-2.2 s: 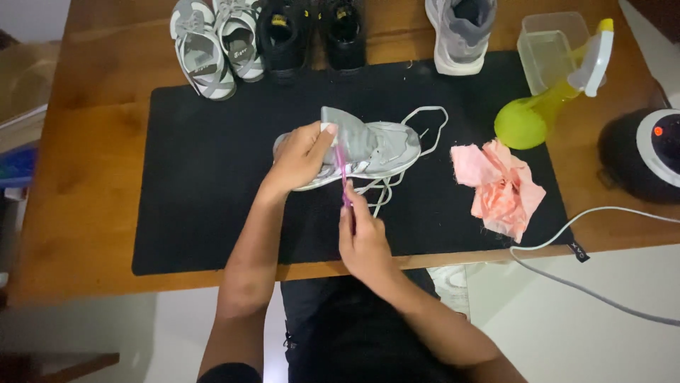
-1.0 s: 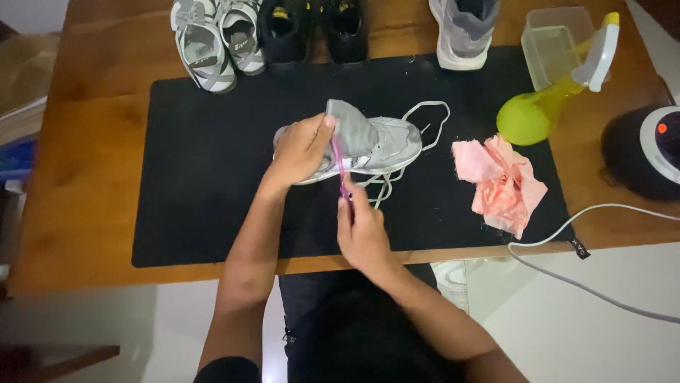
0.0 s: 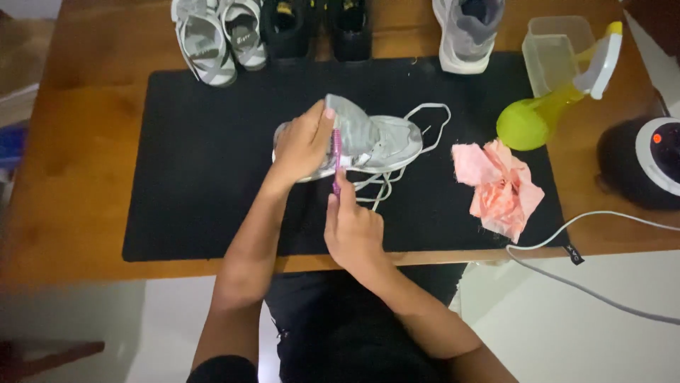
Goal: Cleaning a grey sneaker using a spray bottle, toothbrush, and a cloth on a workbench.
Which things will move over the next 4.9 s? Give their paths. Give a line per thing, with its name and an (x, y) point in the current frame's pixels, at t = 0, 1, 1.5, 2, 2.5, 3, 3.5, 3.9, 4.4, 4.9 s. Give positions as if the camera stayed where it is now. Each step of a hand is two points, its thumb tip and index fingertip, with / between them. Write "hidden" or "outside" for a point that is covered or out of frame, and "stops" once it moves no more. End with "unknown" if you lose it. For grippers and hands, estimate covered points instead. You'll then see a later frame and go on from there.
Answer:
pink toothbrush: (338, 172) (336, 176) (339, 176) (351, 165) (358, 167) (356, 154) (356, 153) (354, 152) (350, 146) (350, 152)
left hand: (329, 111)/(337, 108) (331, 111)/(338, 110) (331, 109)/(337, 113) (341, 117)/(332, 105) (345, 123)/(330, 102) (339, 118)/(327, 103) (338, 117)/(329, 105) (337, 113)/(331, 103) stops
right hand: (332, 197)/(338, 173) (330, 207)/(336, 178) (335, 204)/(341, 176) (346, 197)/(347, 170) (353, 194)/(354, 168) (350, 174)/(351, 156) (351, 173)/(352, 154) (349, 169)/(348, 147) (346, 164)/(350, 138) (345, 173)/(348, 146)

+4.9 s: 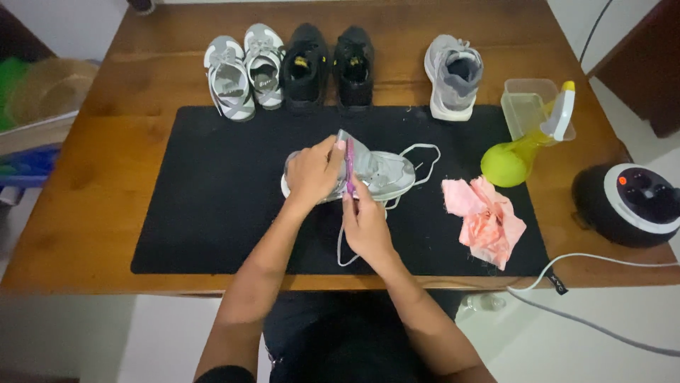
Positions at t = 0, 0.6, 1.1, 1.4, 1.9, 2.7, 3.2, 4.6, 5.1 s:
pink toothbrush: (351, 179) (349, 186) (351, 186) (350, 201) (346, 190) (349, 181) (348, 189) (359, 197) (370, 185)
right hand: (346, 196)/(349, 175) (344, 205)/(348, 182) (347, 204)/(351, 181) (347, 219)/(348, 195) (342, 214)/(345, 189) (342, 203)/(345, 184) (342, 208)/(343, 188) (358, 216)/(360, 197) (366, 202)/(367, 184)

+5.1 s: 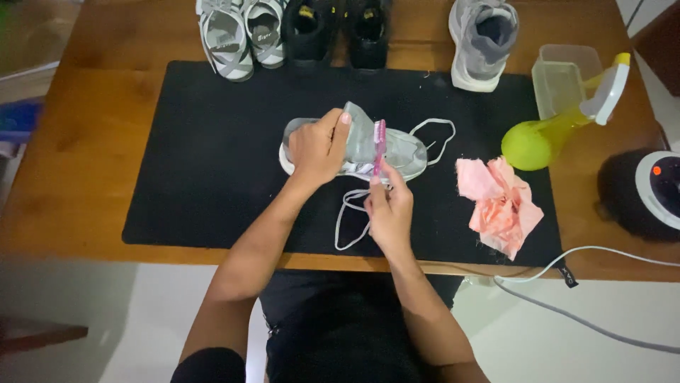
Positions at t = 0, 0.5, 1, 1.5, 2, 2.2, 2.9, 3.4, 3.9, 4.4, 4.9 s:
pink toothbrush: (378, 162) (381, 168) (371, 176) (372, 177) (377, 171) (371, 175) (376, 165) (357, 184) (347, 194) (356, 168) (337, 185)
left hand: (344, 113)/(344, 133) (342, 112)/(344, 130) (344, 114)/(348, 121) (353, 156)/(351, 112) (344, 139)/(348, 106) (344, 135)/(348, 105) (338, 133)/(335, 120) (338, 132)/(339, 119) stops
right hand: (373, 181)/(375, 161) (372, 189)/(375, 165) (364, 200)/(367, 180) (364, 199)/(367, 182) (366, 192)/(372, 175) (359, 201)/(366, 184) (365, 193)/(368, 177) (347, 206)/(352, 191) (339, 210)/(345, 194) (348, 190)/(348, 177) (329, 205)/(333, 192)

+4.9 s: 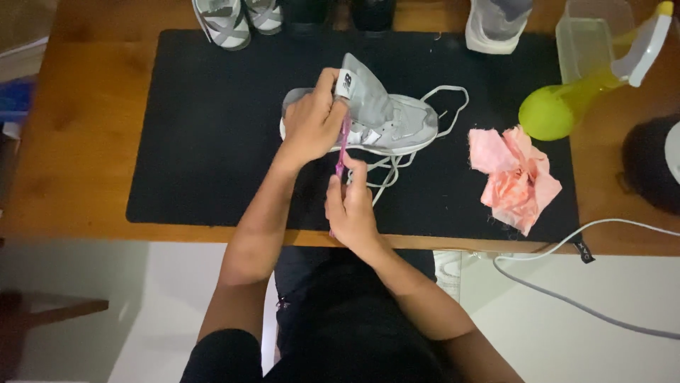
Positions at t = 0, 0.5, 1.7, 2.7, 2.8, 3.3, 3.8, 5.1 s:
grey sneaker with loose white laces: (362, 120) (361, 120) (370, 147) (388, 109) (389, 110) (389, 112) (387, 116) (385, 119)
pink toothbrush: (341, 159) (374, 134) (418, 169) (451, 74) (448, 78) (447, 76) (432, 84) (432, 82)
left hand: (339, 99)/(344, 84) (344, 110)/(345, 93) (372, 120)/(361, 120) (408, 67)/(394, 59) (408, 67)/(395, 61) (407, 70)/(393, 70) (405, 70)/(394, 76) (389, 65)/(373, 84)
right hand: (334, 180)/(338, 167) (366, 156)/(365, 142) (427, 191)/(418, 170) (445, 66)/(448, 66) (441, 73)/(445, 72) (436, 72)/(440, 73) (426, 74)/(425, 48) (428, 73)/(426, 48)

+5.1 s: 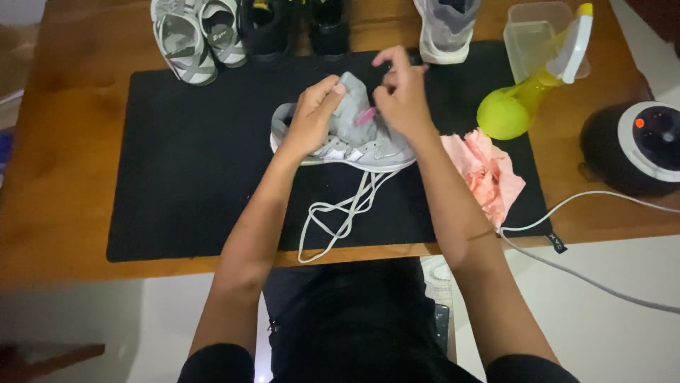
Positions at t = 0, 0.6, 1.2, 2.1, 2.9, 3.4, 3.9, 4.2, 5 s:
pink toothbrush: (388, 97) (406, 89) (405, 84) (384, 104) (403, 89) (414, 83) (418, 81) (411, 86) (415, 88)
left hand: (343, 85)/(330, 105) (349, 87)/(334, 109) (341, 84)/(331, 108) (342, 92)/(360, 77) (343, 86)/(332, 110) (340, 88)/(332, 110) (353, 106)/(339, 126) (350, 99)/(336, 122) (352, 96)/(339, 118)
right hand: (384, 89)/(377, 66) (396, 81)/(395, 59) (398, 73)/(401, 57) (380, 95)/(377, 79) (399, 76)/(399, 69) (409, 65)/(414, 60) (411, 61)/(416, 53) (406, 67)/(409, 62) (411, 74)/(408, 67)

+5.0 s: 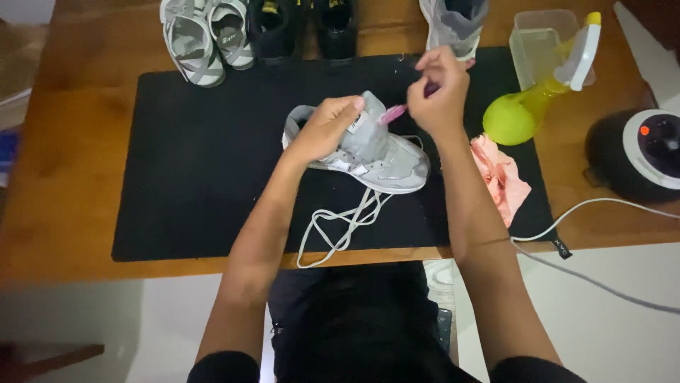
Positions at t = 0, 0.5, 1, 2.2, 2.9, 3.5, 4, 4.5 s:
pink toothbrush: (424, 93) (412, 101) (400, 113) (403, 109) (403, 105) (401, 111) (408, 108) (401, 116)
left hand: (362, 100)/(348, 121) (370, 114)/(344, 128) (369, 116)/(338, 126) (368, 113)/(383, 94) stops
right hand: (421, 79)/(418, 72) (405, 91)/(403, 81) (393, 102)/(388, 92) (392, 102)/(388, 91) (396, 98)/(392, 87) (394, 100)/(389, 90) (397, 102)/(393, 91) (390, 106)/(386, 98)

